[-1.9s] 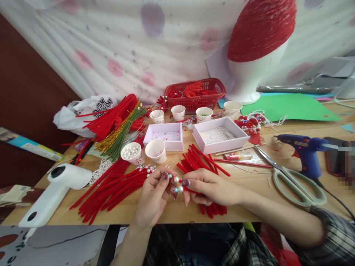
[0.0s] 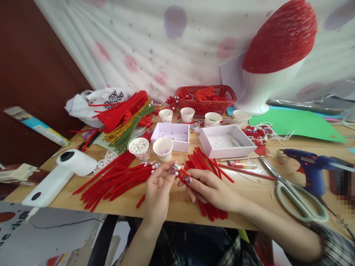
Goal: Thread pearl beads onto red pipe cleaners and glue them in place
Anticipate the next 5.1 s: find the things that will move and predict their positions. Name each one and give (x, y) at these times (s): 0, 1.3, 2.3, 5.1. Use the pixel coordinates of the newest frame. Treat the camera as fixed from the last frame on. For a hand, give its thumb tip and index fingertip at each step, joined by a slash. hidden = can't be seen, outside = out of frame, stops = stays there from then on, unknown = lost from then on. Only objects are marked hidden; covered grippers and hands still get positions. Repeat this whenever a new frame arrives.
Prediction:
pair of red pipe cleaners with pearl and blue beads: (180, 173) (183, 173) (182, 178) (185, 188)
left hand: (176, 168)/(176, 164) (181, 175)/(180, 169) (179, 165)/(185, 171) (174, 192)/(185, 189)
right hand: (184, 178)/(188, 190) (186, 177)/(191, 188) (303, 192)/(288, 220) unknown

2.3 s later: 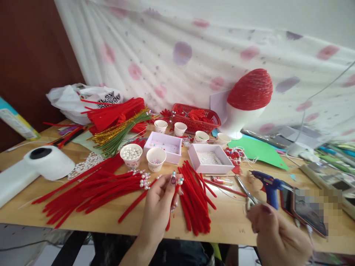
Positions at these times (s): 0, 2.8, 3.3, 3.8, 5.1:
pair of red pipe cleaners with pearl and blue beads: (176, 189) (181, 199) (179, 201) (177, 200) (178, 204)
blue hot glue gun: (270, 185) hidden hidden (239, 226) (239, 226)
left hand: (177, 176)/(179, 182) (169, 203)/(182, 200) (167, 204)/(182, 201) (167, 202)/(179, 200) (165, 206)/(179, 205)

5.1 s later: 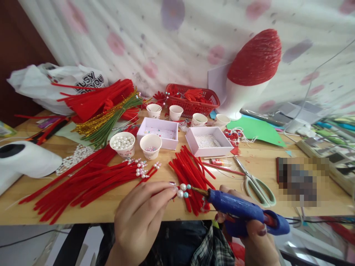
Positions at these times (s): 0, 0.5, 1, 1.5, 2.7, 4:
pair of red pipe cleaners with pearl and blue beads: (175, 191) (175, 191) (173, 193) (174, 194) (173, 197) (167, 190)
blue hot glue gun: (242, 211) (240, 208) (241, 209) (240, 209) (243, 211) (278, 159)
left hand: (163, 194)/(176, 193) (159, 194)/(174, 193) (156, 195)/(171, 196) (158, 195)/(172, 196) (161, 196)/(172, 198) (159, 193)/(165, 194)
right hand: (249, 223)/(221, 213) (243, 212)/(217, 197) (257, 217)/(221, 196) (254, 215)/(222, 195) (259, 225)/(221, 216) (268, 154)/(259, 163)

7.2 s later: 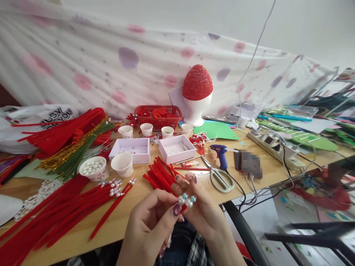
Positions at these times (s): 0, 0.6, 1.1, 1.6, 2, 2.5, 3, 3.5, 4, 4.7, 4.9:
pair of red pipe cleaners with pearl and blue beads: (182, 204) (165, 202) (163, 197) (164, 199) (163, 200) (177, 203) (177, 202) (178, 204) (177, 204) (177, 207) (178, 207)
left hand: (182, 204)/(179, 207) (166, 200)/(167, 202) (165, 193)/(165, 192) (168, 192)/(168, 194) (165, 195)/(164, 197) (172, 209)/(181, 201) (166, 217)/(174, 203) (164, 217)/(172, 211) (167, 209)/(171, 209) (167, 205)/(175, 208) (169, 204)/(177, 208)
right hand: (194, 180)/(189, 178) (185, 193)/(178, 192) (178, 195)/(170, 191) (186, 196)/(171, 195) (199, 183)/(195, 180) (192, 196)/(191, 193) (191, 199)/(188, 195) (191, 202)/(187, 198) (189, 200)/(185, 198) (191, 205)/(185, 203) (192, 209)/(187, 206)

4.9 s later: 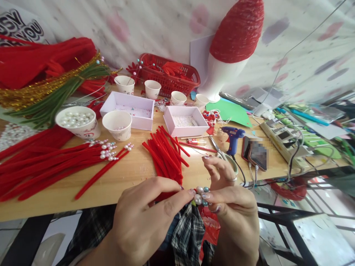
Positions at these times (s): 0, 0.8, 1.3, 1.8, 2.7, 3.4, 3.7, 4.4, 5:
pair of red pipe cleaners with pearl and blue beads: (194, 196) (187, 187) (166, 175) (159, 160) (157, 164) (163, 172) (158, 171) (158, 176) (156, 172)
left hand: (183, 189)/(191, 195) (177, 185)/(190, 190) (168, 174)/(162, 173) (157, 157)/(157, 162) (171, 164)/(170, 166) (171, 172)/(178, 174) (167, 170)/(173, 173) (165, 171)/(168, 177) (164, 172)/(168, 178)
right hand: (214, 202)/(210, 199) (215, 175)/(215, 177) (178, 116)/(179, 113) (188, 110)/(187, 112) (203, 141)/(200, 147) (195, 161)/(191, 161) (191, 158)/(189, 159) (186, 161)/(185, 159) (183, 162)/(185, 162)

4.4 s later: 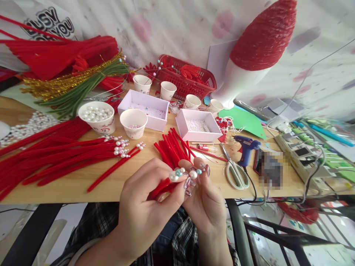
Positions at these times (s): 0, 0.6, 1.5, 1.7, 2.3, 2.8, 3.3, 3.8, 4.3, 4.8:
pair of red pipe cleaners with pearl and blue beads: (173, 182) (171, 177) (168, 175) (168, 170) (173, 175) (167, 186) (168, 185) (174, 186) (175, 184) (166, 179)
left hand: (180, 177)/(184, 184) (179, 177)/(182, 185) (178, 177)/(183, 183) (181, 175)/(181, 180) (187, 177)/(178, 181) (183, 189)/(174, 195) (184, 188)/(174, 193) (190, 185)/(181, 188) (188, 180)/(179, 184) (181, 173)/(172, 177)
right hand: (204, 170)/(201, 167) (201, 170)/(202, 170) (198, 171)/(200, 173) (200, 170)/(197, 169) (202, 168)/(197, 173) (268, 161)/(249, 187) (190, 206)/(199, 185) (212, 186)/(210, 192) (190, 186)/(192, 178) (205, 176)/(205, 186)

